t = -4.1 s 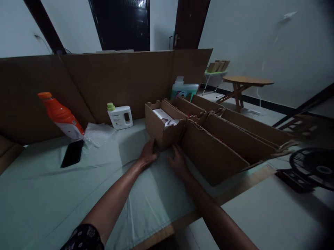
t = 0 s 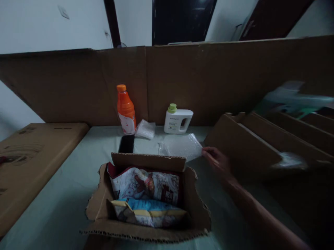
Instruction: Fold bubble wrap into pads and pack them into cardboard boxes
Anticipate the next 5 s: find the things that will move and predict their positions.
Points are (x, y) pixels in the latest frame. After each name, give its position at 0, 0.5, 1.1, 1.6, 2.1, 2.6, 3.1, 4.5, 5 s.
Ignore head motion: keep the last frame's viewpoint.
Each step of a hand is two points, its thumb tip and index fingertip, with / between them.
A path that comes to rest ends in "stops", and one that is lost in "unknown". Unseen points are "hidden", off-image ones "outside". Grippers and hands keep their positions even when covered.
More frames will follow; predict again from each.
open cardboard box with snack bags: (149, 198) (139, 192) (160, 153) (158, 146) (159, 144) (156, 145) stops
long bubble wrap strip: (181, 147) (205, 166) (205, 166) (205, 166) (205, 166) (205, 166) (205, 163) (192, 241) outside
left hand: (119, 207)/(117, 197) (118, 222)/(115, 212) (143, 172)/(135, 161) (142, 164)/(136, 151) (128, 153)/(123, 143) (126, 152)/(118, 142) (127, 162)/(120, 149) (170, 247)/(173, 233) (155, 225)/(157, 217)
right hand: (201, 148)/(200, 149) (201, 218)/(192, 194) (183, 169)/(178, 157) (178, 162)/(175, 149) (179, 170)/(179, 155) (180, 168)/(178, 156) (185, 171)/(183, 161) outside outside

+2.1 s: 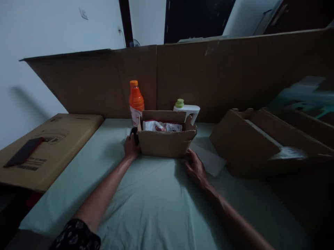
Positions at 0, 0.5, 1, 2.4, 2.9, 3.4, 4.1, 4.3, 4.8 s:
long bubble wrap strip: (210, 160) (210, 160) (210, 159) (189, 217) (171, 222) (167, 228) (163, 200) (165, 200) (160, 199)
left hand: (138, 143)/(134, 134) (136, 143)/(130, 133) (136, 150)/(131, 139) (169, 211)/(173, 206) (158, 195)/(160, 192) (154, 184)/(158, 180) (151, 226)/(150, 199) (153, 222)/(152, 197) (150, 223)/(150, 202)
right hand: (183, 161)/(185, 148) (184, 159)/(183, 149) (189, 163)/(187, 154) (190, 249)/(178, 235) outside outside (173, 230)/(177, 206) (174, 225)/(179, 206) outside/(170, 245)

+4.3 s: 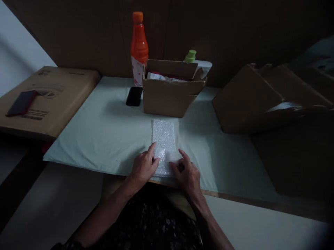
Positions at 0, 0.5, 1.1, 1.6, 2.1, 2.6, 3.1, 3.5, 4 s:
open cardboard box with snack bags: (170, 89) (170, 89) (170, 89) (170, 89) (170, 89) (170, 89) (170, 89) (172, 90) (174, 129)
long bubble wrap strip: (165, 149) (162, 148) (160, 148) (161, 153) (160, 158) (161, 160) (172, 159) (185, 158) (225, 108)
left hand: (156, 158)/(155, 143) (153, 159)/(153, 146) (153, 161)/(155, 150) (153, 162)/(156, 152) (155, 165)/(157, 152) (154, 158)/(153, 144) (161, 143)/(162, 133) (161, 89)/(166, 87) (152, 144)/(161, 146)
right hand: (172, 160)/(177, 149) (174, 174)/(168, 170) (171, 169)/(168, 162) (171, 164)/(167, 157) (169, 167)/(165, 161) (166, 162)/(167, 159) (181, 158)/(181, 159) (194, 158)/(193, 158) (237, 114)/(238, 109)

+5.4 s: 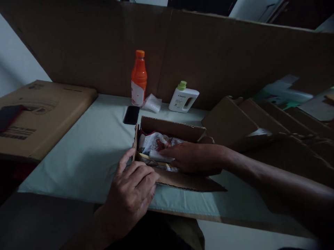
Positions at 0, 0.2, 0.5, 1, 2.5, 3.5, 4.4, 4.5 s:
open cardboard box with snack bags: (172, 154) (173, 155) (174, 153) (176, 155) (220, 170) (287, 180) stops
long bubble wrap strip: hidden (162, 155) (168, 157) (168, 157) (214, 170) hidden hidden hidden
left hand: (153, 178)/(160, 178) (153, 178)/(161, 173) (139, 175)/(132, 158) (147, 168)/(127, 146) (182, 179)/(180, 162) (221, 190)/(228, 178) (216, 178)/(218, 174) (216, 178)/(217, 174)

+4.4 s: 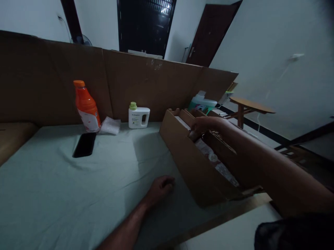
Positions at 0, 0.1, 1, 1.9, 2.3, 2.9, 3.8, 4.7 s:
long bubble wrap strip: hidden hidden hidden (200, 144) (168, 176) (118, 191) (121, 191) (119, 147)
bubble wrap pad: (192, 134) (192, 137) (186, 182) (128, 194) (119, 202) (114, 214) (116, 213) (120, 160)
left hand: (173, 186)/(175, 181) (173, 186)/(175, 181) (162, 198)/(157, 165) (128, 199)/(124, 187) (112, 214)/(110, 193) (102, 234)/(107, 216) (118, 193)/(112, 170) (117, 141)/(114, 140)

